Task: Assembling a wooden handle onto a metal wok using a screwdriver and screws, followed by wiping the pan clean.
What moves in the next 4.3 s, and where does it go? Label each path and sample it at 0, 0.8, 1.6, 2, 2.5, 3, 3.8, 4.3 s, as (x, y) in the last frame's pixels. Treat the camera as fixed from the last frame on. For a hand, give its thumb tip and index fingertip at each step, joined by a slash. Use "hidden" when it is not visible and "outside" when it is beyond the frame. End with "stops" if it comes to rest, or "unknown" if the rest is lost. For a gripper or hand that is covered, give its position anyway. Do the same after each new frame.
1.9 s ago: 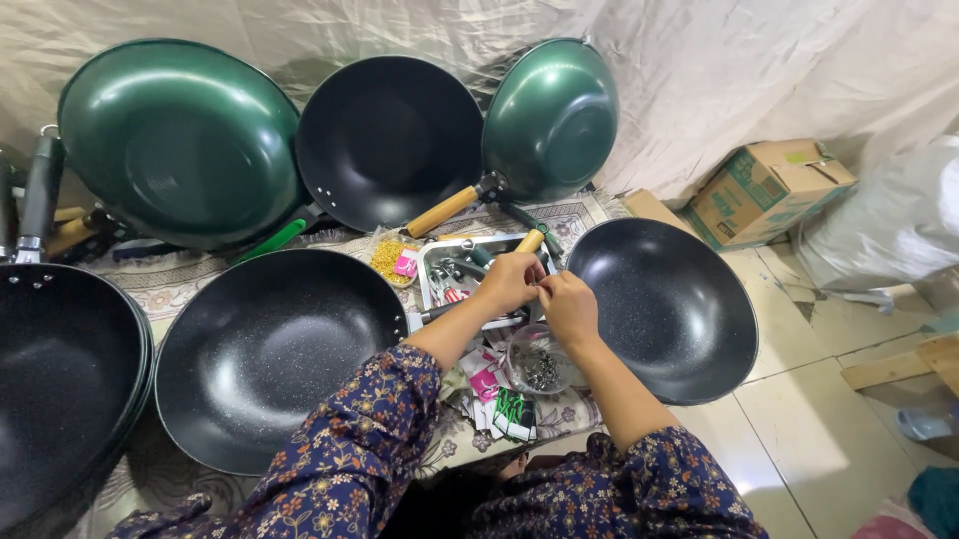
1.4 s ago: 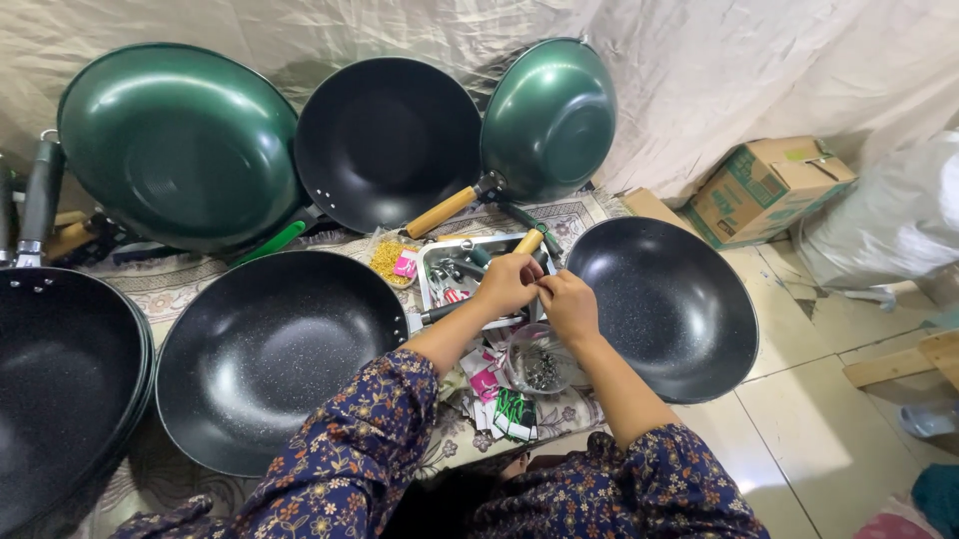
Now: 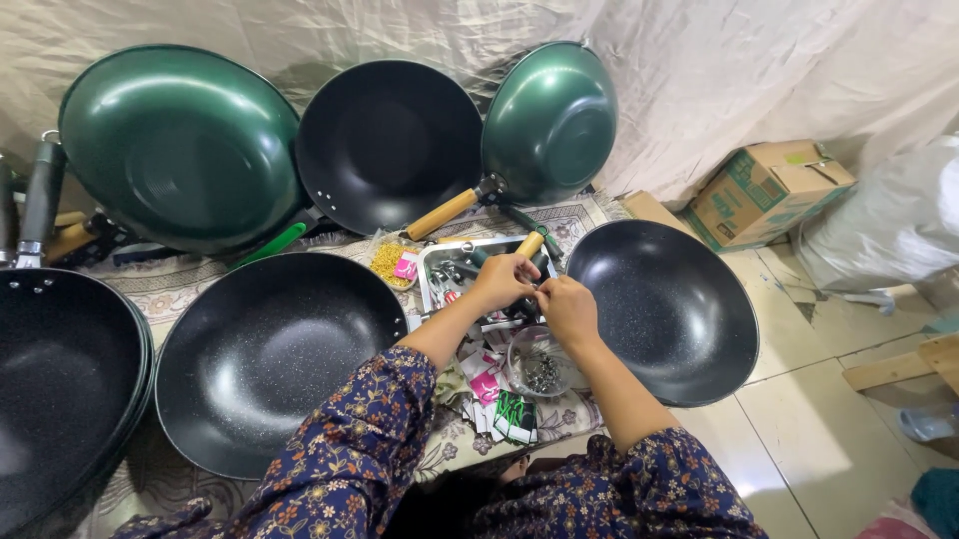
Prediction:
left hand: (536, 294)/(537, 278) (540, 291)/(537, 267) (532, 287)/(532, 260) (539, 282)/(536, 256) (532, 276)/(532, 245) (533, 277)/(527, 241) (531, 277)/(526, 242) (529, 276)/(533, 253)
right hand: (537, 294)/(544, 294) (536, 288)/(538, 284) (535, 290)/(538, 289) (536, 291)/(540, 289) (549, 284)/(547, 272) (543, 281)/(545, 262) (543, 279)/(543, 268) (540, 275)/(540, 273)

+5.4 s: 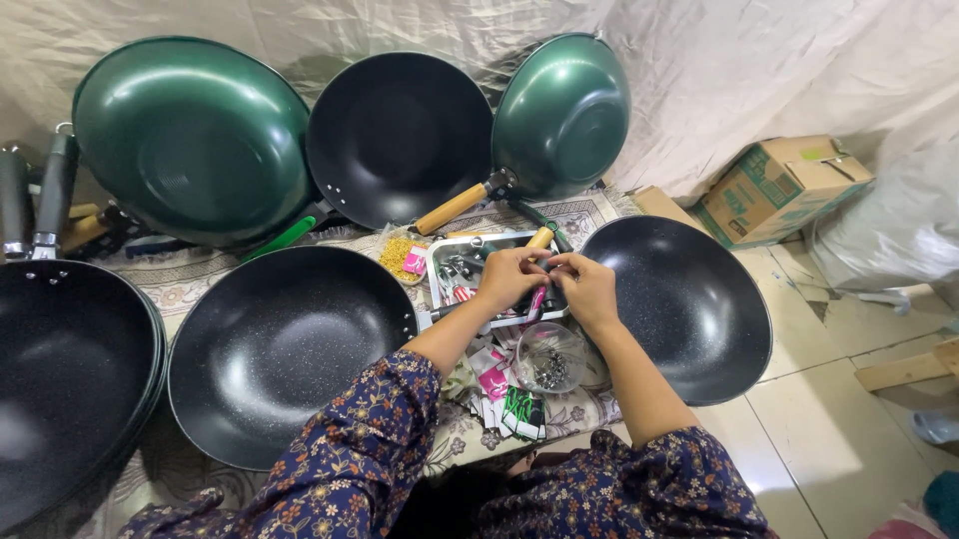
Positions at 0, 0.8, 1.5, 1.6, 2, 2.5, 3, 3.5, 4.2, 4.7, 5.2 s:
left hand: (547, 283)/(551, 256) (542, 278)/(542, 246) (543, 277)/(549, 245) (543, 277)/(549, 245) (542, 277)/(550, 245) (541, 276)/(547, 235) (543, 275)/(543, 237) (541, 276)/(547, 240) (542, 272)/(533, 238) stops

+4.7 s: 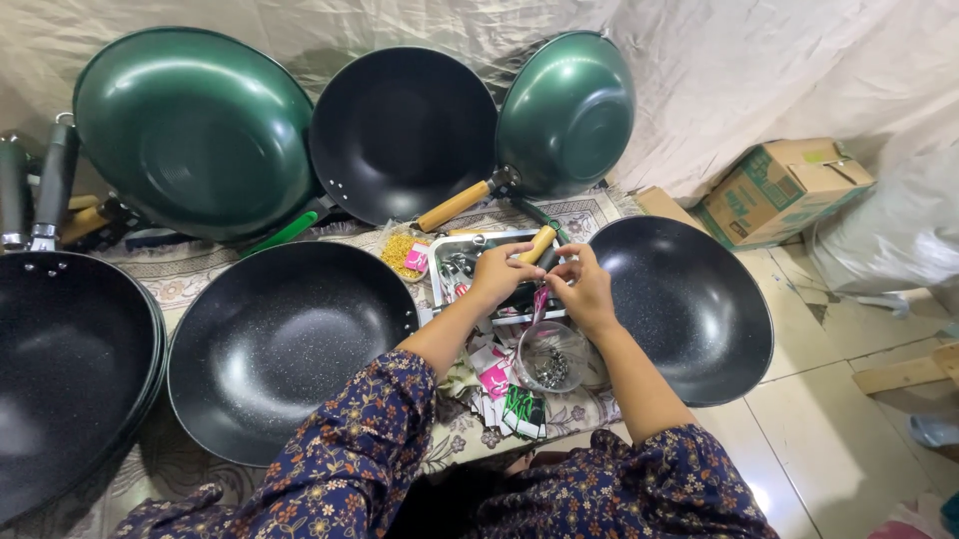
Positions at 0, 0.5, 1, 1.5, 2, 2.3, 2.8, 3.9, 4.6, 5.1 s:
left hand: (541, 274)/(534, 244) (541, 273)/(529, 239) (540, 271)/(527, 239) (543, 272)/(534, 238) (542, 271)/(540, 233) (541, 273)/(541, 234) (540, 275)/(552, 242) (542, 271)/(557, 243) stops
right hand: (550, 278)/(559, 252) (547, 276)/(551, 262) (546, 274)/(546, 271) (550, 272)/(551, 271) (546, 276)/(548, 273) (548, 273)/(550, 271) (548, 277)/(547, 277) stops

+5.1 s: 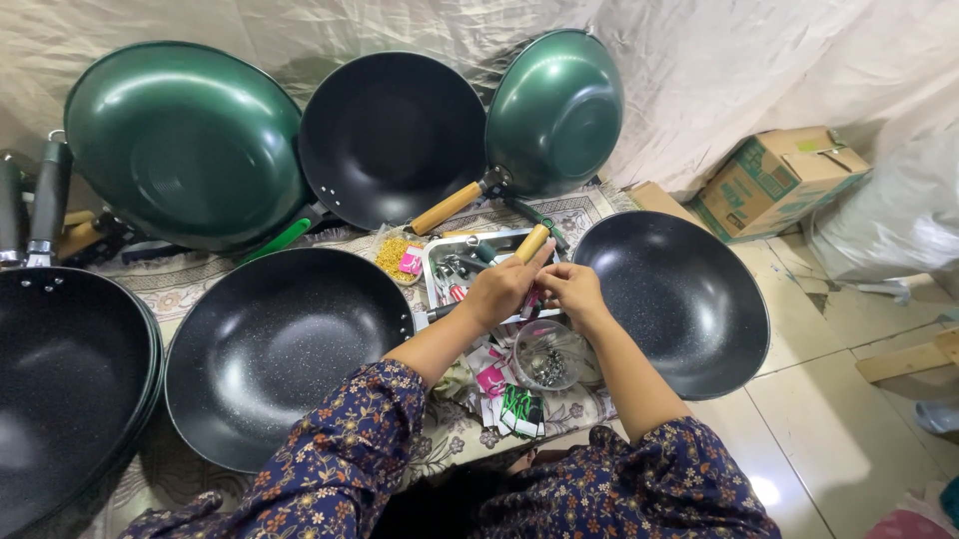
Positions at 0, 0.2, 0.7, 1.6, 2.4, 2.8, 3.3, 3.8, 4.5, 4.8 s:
left hand: (538, 273)/(549, 245) (533, 274)/(544, 238) (532, 282)/(530, 235) (527, 281)/(527, 235) (529, 281)/(527, 236) (525, 281)/(531, 240) (528, 279)/(536, 246) (528, 279)/(537, 248) (526, 280)/(528, 242) (526, 279)/(530, 243)

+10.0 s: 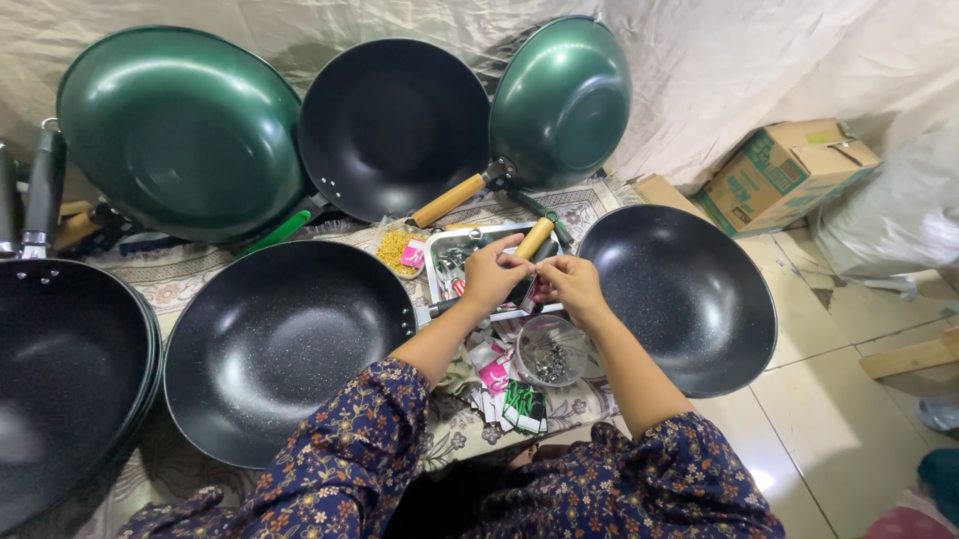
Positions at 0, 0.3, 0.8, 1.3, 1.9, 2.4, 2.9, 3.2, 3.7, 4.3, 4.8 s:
pink paper tag: (532, 293) (530, 294) (541, 293) (545, 292) hidden hidden (533, 314) stops
pale green wiping cloth: (454, 370) (454, 370) (454, 370) (454, 370) (454, 370) (454, 370) (434, 344) (431, 344) (397, 297) (375, 323) (345, 373)
black speckled wok with dark green handle: (289, 353) (289, 353) (289, 353) (289, 353) (287, 358) (295, 355) (296, 356) (296, 356) (296, 356) (307, 355) (320, 351)
left hand: (532, 270)/(524, 235) (531, 270)/(522, 238) (532, 270)/(525, 238) (530, 280)/(532, 252) (498, 313)/(500, 285) (439, 358)/(439, 345) (431, 386)/(429, 380) (439, 381)/(432, 375) (376, 337)/(383, 314) (227, 332)/(205, 295) (213, 320)/(207, 302)
right hand: (536, 267)/(535, 272) (536, 267)/(535, 270) (539, 267)/(537, 270) (543, 267)/(544, 267) (522, 296)/(523, 279) (476, 328)/(472, 309) (446, 377)/(441, 359) (442, 367)/(439, 362) (427, 316)/(434, 298) (415, 331)/(399, 323) (361, 413)/(353, 387)

